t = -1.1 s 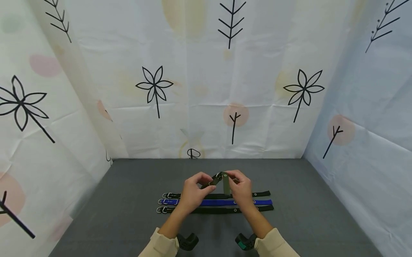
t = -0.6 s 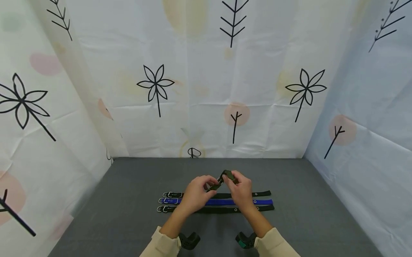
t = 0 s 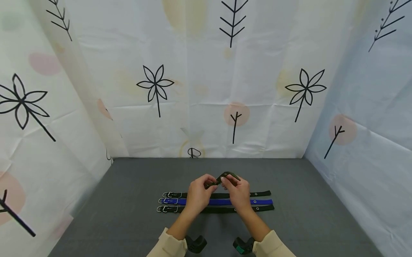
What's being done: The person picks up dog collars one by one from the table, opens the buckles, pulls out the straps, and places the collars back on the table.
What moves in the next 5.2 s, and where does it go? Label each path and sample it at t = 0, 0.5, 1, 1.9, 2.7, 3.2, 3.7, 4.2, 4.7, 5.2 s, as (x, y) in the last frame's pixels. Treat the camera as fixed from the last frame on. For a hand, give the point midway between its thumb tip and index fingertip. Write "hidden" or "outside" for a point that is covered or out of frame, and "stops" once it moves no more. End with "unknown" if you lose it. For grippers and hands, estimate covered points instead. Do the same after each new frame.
olive green dog collar: (220, 182) (220, 184) (215, 185) (214, 189) (216, 191) (216, 191) (217, 193) (218, 194) (219, 196) (222, 203)
left hand: (216, 185) (215, 190) (213, 186) (204, 179) (209, 181) (207, 180) (209, 184) (211, 184) (208, 184) (206, 188)
right hand: (221, 181) (220, 181) (218, 181) (226, 184) (219, 185) (223, 185) (223, 186) (221, 187) (229, 188) (241, 178)

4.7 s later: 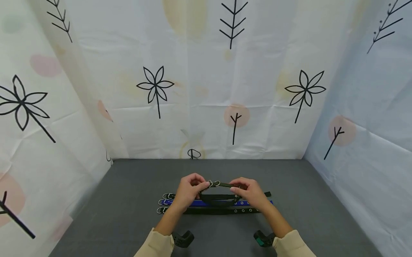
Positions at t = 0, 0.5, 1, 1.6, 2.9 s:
olive green dog collar: (219, 197) (222, 204) (223, 186) (224, 182) (216, 188)
left hand: (208, 185) (206, 190) (190, 169) (175, 164) (167, 187)
right hand: (229, 189) (241, 179) (257, 167) (272, 166) (261, 189)

